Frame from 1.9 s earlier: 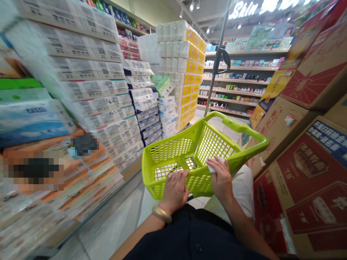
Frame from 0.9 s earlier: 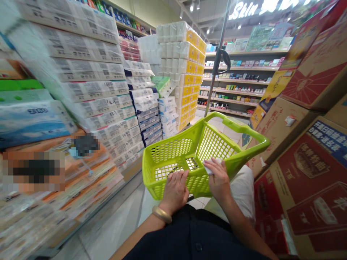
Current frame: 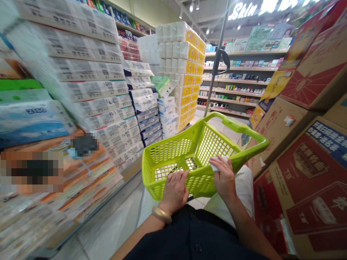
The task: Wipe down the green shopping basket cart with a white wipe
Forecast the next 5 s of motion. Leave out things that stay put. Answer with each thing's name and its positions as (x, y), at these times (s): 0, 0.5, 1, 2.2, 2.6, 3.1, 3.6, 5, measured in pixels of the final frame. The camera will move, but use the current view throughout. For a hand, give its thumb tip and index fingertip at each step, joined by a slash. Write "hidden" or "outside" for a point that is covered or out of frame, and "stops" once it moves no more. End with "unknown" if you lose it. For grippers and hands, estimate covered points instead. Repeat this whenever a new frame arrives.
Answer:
white wipe: (216, 165) (217, 165) (216, 165) (202, 172) (200, 173) (197, 176) (197, 176) (203, 170)
right hand: (216, 170)/(206, 164) (217, 170)/(208, 163) (216, 170)/(207, 164) (208, 176)/(197, 169) (206, 176)/(196, 169) (204, 179)/(192, 171) (205, 178)/(193, 171) (208, 174)/(198, 167)

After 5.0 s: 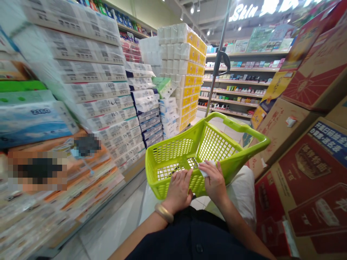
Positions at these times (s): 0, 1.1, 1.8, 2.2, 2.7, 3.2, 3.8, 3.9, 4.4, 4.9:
green shopping basket cart: (198, 155) (204, 151) (202, 145) (200, 146) (198, 147) (202, 151) (202, 152) (202, 152) (199, 152) (199, 148)
white wipe: (204, 170) (233, 156) (226, 155) (222, 158) (223, 157) (248, 155) (257, 158) (258, 158) (241, 156) (248, 150)
left hand: (189, 191)/(193, 170) (180, 160)/(185, 155) (214, 161)/(218, 149) (214, 158)/(215, 154) (208, 157)/(208, 156) (201, 152)/(201, 153) (200, 152)/(199, 156) (200, 153)/(198, 157) (198, 153)/(198, 156) (197, 147)/(195, 150)
right hand: (209, 174)/(199, 168) (236, 162)/(226, 154) (229, 160)/(219, 153) (225, 164)/(215, 156) (226, 161)/(216, 154) (249, 160)/(239, 153) (260, 159)/(252, 156) (260, 159)/(253, 156) (244, 160)/(233, 154) (248, 150)/(241, 148)

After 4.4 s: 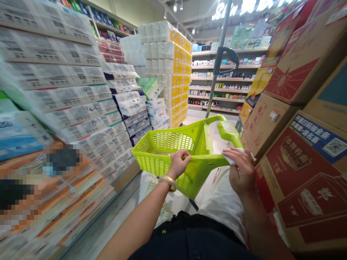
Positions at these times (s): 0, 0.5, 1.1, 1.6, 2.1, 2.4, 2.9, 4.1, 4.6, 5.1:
green shopping basket cart: (190, 155) (190, 151) (186, 151) (182, 153) (182, 157) stops
white wipe: (230, 157) (236, 149) (205, 169) (173, 181) (195, 182) (197, 180) (199, 177) (200, 178) (192, 193) (186, 202)
left hand: (189, 156)/(188, 159) (187, 150)/(185, 153) (172, 146)/(168, 152) (161, 158)/(168, 161) (163, 160)/(172, 167) stops
right hand: (233, 160)/(222, 155) (237, 149)/(230, 148) (206, 168)/(197, 165) (177, 185)/(161, 176) (202, 185)/(183, 178) (197, 185)/(182, 177) (198, 184)/(184, 176) (199, 185)/(186, 176) (195, 193)/(182, 184) (194, 197)/(179, 190)

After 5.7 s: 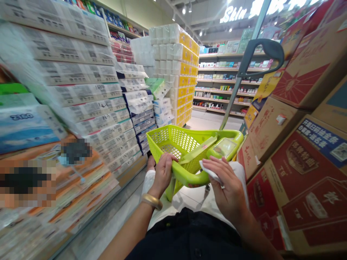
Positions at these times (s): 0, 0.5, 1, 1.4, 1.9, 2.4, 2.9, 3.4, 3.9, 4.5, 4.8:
green shopping basket cart: (189, 154) (189, 151) (188, 152) (188, 153) (189, 154) (189, 154) (189, 154) (189, 154) (190, 150) (195, 151) (200, 153)
white wipe: (210, 173) (177, 178) (177, 176) (197, 182) (208, 176) (209, 180) (202, 191) (206, 186) (223, 167) (231, 160) (218, 168)
left hand: (170, 156)/(177, 163) (170, 158)/(177, 163) (170, 158)/(177, 164) (171, 159)/(178, 164) (170, 159)/(178, 164) (170, 159)/(178, 164) (169, 159)/(177, 163) (178, 162)/(183, 159) (218, 177)/(207, 168) (219, 188)/(204, 179) (215, 189)/(201, 182)
right hand: (209, 180)/(199, 169) (180, 178)/(170, 179) (185, 180)/(172, 178) (209, 181)/(189, 177) (208, 182)/(194, 174) (213, 188)/(200, 180) (210, 192)/(196, 183) (210, 193)/(196, 184) (225, 173)/(215, 164) (231, 166)/(222, 157) (223, 173)/(210, 164)

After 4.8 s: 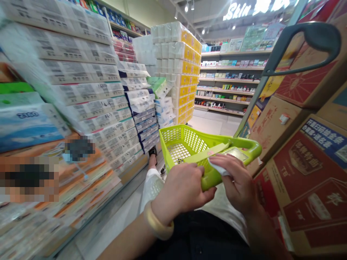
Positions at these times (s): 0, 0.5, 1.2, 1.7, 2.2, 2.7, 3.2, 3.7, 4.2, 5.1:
green shopping basket cart: (201, 152) (206, 152) (197, 145) stops
white wipe: (219, 168) (221, 161) (203, 144) (210, 154) (208, 162) (214, 166) (218, 164) (214, 162) (212, 149) (209, 141)
left hand: (215, 188)/(202, 180) (209, 191)/(195, 183) (196, 175)/(189, 167) stops
right hand: (223, 172)/(210, 163) (220, 165)/(210, 158) (202, 144)/(201, 151) (212, 156)/(204, 151) (212, 167)/(202, 159) (218, 171)/(208, 164) (222, 169)/(214, 160) (219, 167)/(210, 158) (217, 154)/(206, 148) (212, 143)/(206, 148)

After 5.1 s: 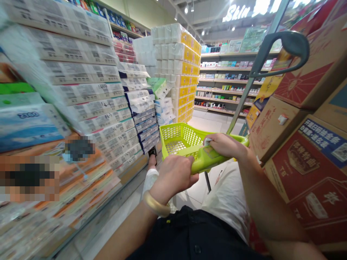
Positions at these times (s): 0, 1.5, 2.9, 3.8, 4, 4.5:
white wipe: (208, 141) (213, 141) (207, 155) (211, 158) (215, 154) (217, 153)
right hand: (211, 143)/(205, 148) (214, 142)/(208, 146) (213, 156)/(201, 151) (216, 163)/(204, 155) (219, 160)/(209, 152) (221, 159)/(212, 150)

